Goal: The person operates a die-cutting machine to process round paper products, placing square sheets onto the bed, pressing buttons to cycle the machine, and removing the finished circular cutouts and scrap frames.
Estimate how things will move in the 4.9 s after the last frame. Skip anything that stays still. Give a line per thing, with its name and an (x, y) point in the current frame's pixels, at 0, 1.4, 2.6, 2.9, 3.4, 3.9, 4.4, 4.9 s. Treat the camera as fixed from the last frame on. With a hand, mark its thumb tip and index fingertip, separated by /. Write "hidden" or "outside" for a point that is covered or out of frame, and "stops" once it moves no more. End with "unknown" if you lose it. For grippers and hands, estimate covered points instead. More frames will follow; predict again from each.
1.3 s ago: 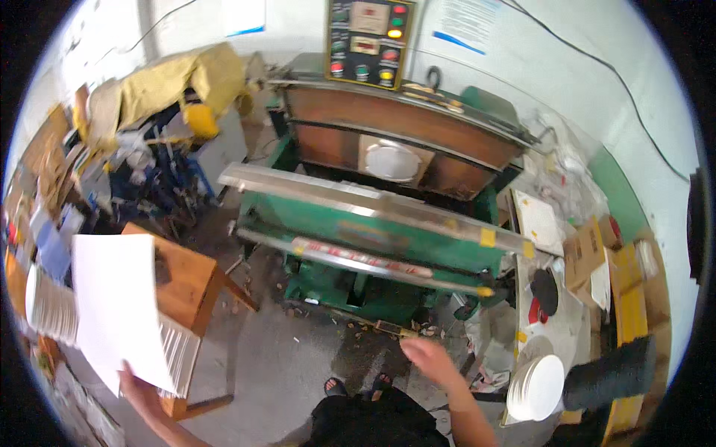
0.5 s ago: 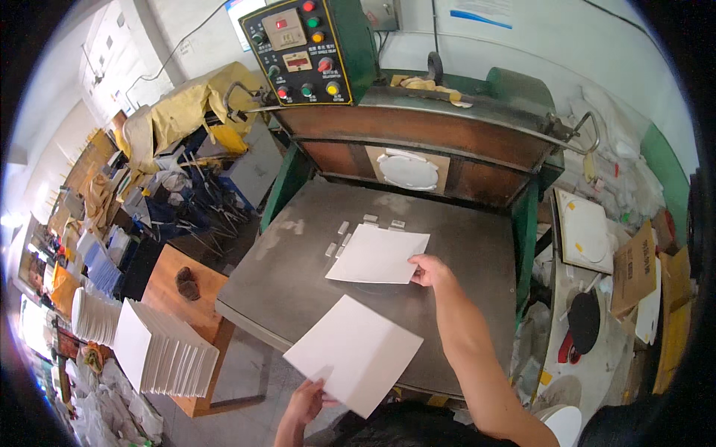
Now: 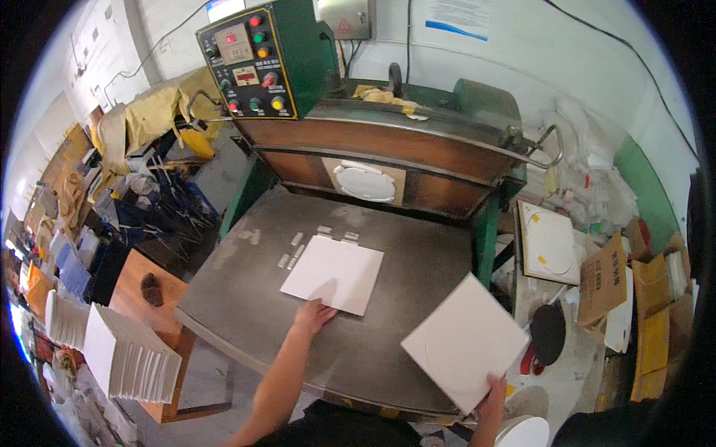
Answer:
white die-cut paper board: (464, 342) outside outside stops
white paper board: hidden hidden (98, 360) (98, 360) (94, 356) (104, 371) (261, 386) (308, 362)
left hand: (319, 298)/(324, 297) (445, 430)/(455, 423) (360, 423)/(359, 409) (140, 385)/(137, 384) (113, 390)/(111, 388) (100, 396)/(103, 389) (235, 393)/(240, 382) (283, 387)/(291, 376)
right hand: (490, 377)/(492, 365) outside outside (404, 445)/(403, 444) (373, 432)/(374, 429) (354, 420)/(358, 416) (390, 281)/(402, 282) (376, 269)/(375, 266)

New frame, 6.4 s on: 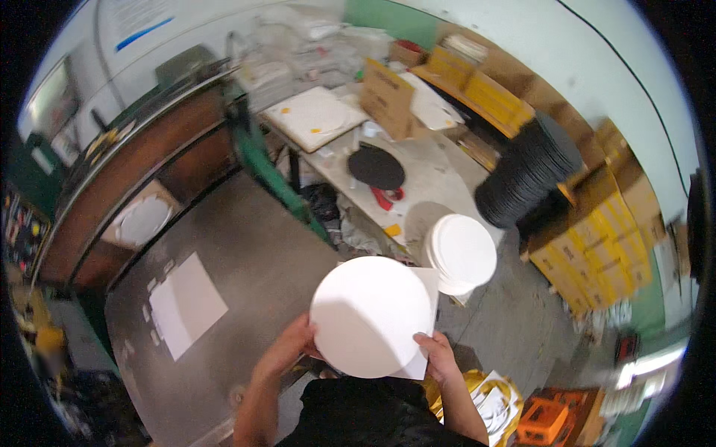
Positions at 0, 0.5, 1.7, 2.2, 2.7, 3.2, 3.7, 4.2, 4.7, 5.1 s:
white paper board: (371, 316) (451, 245) hidden hidden hidden (464, 243) stops
white paper board: (188, 305) (188, 305) hidden hidden hidden hidden (192, 292) (206, 256) (327, 270) (320, 291)
white paper board: hidden hidden hidden hidden hidden outside (257, 403) (208, 341) (187, 303) (184, 307)
white paper scrap frame: (421, 321) (545, 338) hidden hidden hidden hidden hidden hidden hidden hidden
left hand: (321, 323)/(328, 316) (422, 256)/(421, 247) outside unknown
right hand: (419, 337)/(411, 332) (541, 359)/(539, 358) (381, 341)/(383, 343) (334, 382)/(335, 380) (352, 370)/(357, 368) (268, 391)/(259, 387) (210, 269)/(213, 268) (246, 240)/(241, 238) (366, 268)/(367, 261) (374, 301)/(371, 285)

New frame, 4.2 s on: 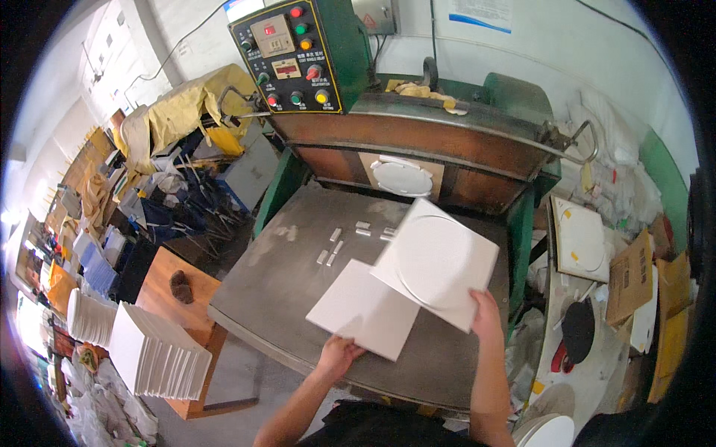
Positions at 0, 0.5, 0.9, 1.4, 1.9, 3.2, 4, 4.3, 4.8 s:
white paper board: (436, 264) (487, 373) (473, 385) (443, 418) outside hidden hidden outside outside
white paper board: (365, 310) (384, 271) (376, 267) stops
white square paper sheet: hidden hidden hidden hidden hidden (126, 346) (141, 384) (127, 343) (323, 376)
left hand: (352, 339)/(356, 327) (405, 300)/(393, 281) (418, 284)/(415, 266) (414, 393)/(420, 394) (521, 437)/(530, 431) (173, 379)/(170, 374) (142, 414)/(146, 409) (134, 385)/(133, 371) (282, 391)/(287, 378)
right hand: (474, 291)/(470, 283) (505, 401)/(508, 396) (482, 429)/(494, 417) outside unknown

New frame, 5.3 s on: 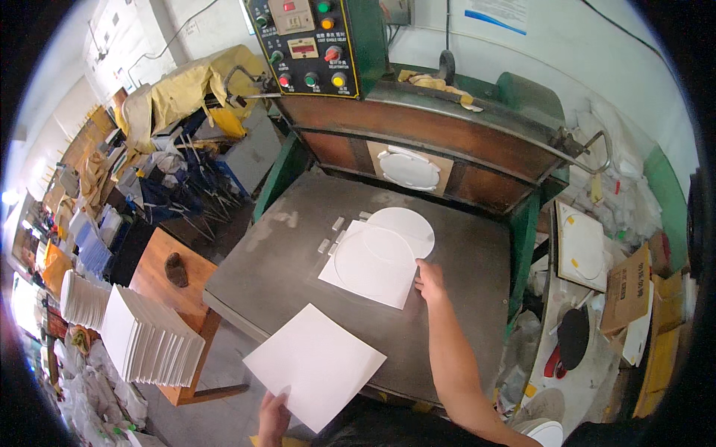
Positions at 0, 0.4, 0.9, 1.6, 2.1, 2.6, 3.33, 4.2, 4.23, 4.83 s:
white paper board: (370, 264) (371, 261) (387, 290) (356, 399) (406, 436) outside outside (532, 383) (542, 371) (557, 339)
white square paper sheet: (314, 367) (309, 374) (135, 356) (114, 335) (119, 340) stops
white paper disc: (402, 231) (403, 230) (422, 256) (414, 380) (477, 435) (482, 440) outside (531, 381) (541, 370) (557, 338)
left hand: (285, 397)/(284, 381) (281, 406)/(279, 390) (143, 394)/(140, 382) (138, 349)/(136, 349) (278, 328)/(292, 320) (437, 404)/(440, 394) (413, 428)/(425, 415) (509, 355)/(511, 345) (519, 345)/(520, 336) (546, 320)/(541, 319)
right hand: (416, 260)/(419, 266) (409, 248)/(406, 249) (438, 292)/(432, 284) (412, 422)/(419, 408) outside outside outside unknown

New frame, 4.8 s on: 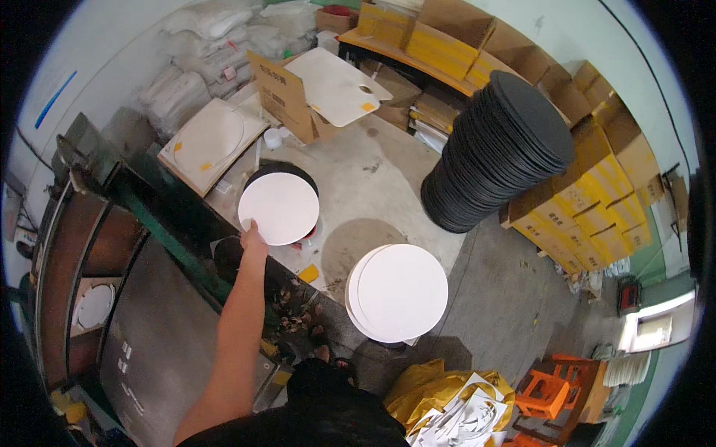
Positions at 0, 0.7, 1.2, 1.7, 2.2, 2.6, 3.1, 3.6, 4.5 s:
white paper board: (279, 208) (276, 231) stops
white square paper sheet: hidden hidden hidden hidden outside (182, 425) (152, 380) (152, 384) (145, 392)
left hand: (251, 217)/(253, 219) (220, 440)/(219, 432) unknown
right hand: (443, 421)/(451, 415) (368, 358)/(367, 349) (308, 390)/(308, 383) (299, 430)/(303, 424) outside (214, 401)/(208, 388) (176, 354)/(174, 348) (169, 361)/(170, 345) (169, 406)/(164, 398)

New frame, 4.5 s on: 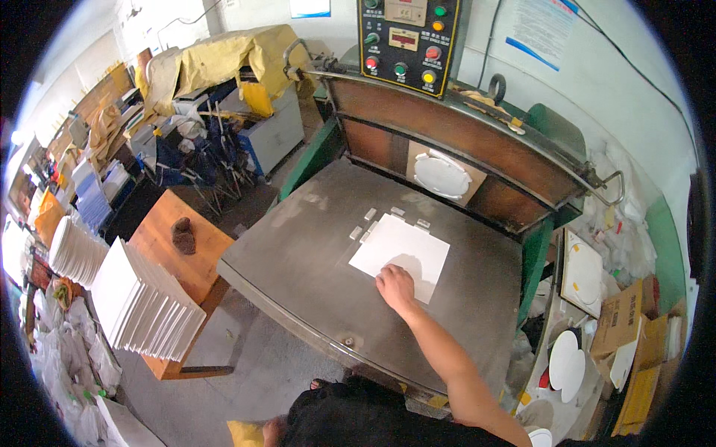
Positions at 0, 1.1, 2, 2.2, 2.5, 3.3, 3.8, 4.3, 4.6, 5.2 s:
left hand: (284, 418)/(281, 419) (289, 359)/(301, 356) (106, 330)/(107, 326) (95, 291)/(95, 288) (99, 286)/(96, 281) (101, 285)/(98, 278) (98, 286)/(93, 279) (101, 285)/(104, 282) (98, 286)/(102, 284) (105, 321)/(110, 316)
right hand: (379, 279)/(386, 273) (438, 88)/(462, 78) (215, 235)/(221, 221) (148, 278)/(156, 260) (141, 289)/(148, 268) (139, 285)/(139, 265) (139, 286)/(138, 270) (142, 287)/(143, 277) (139, 288)/(141, 277) (163, 297)/(165, 286)

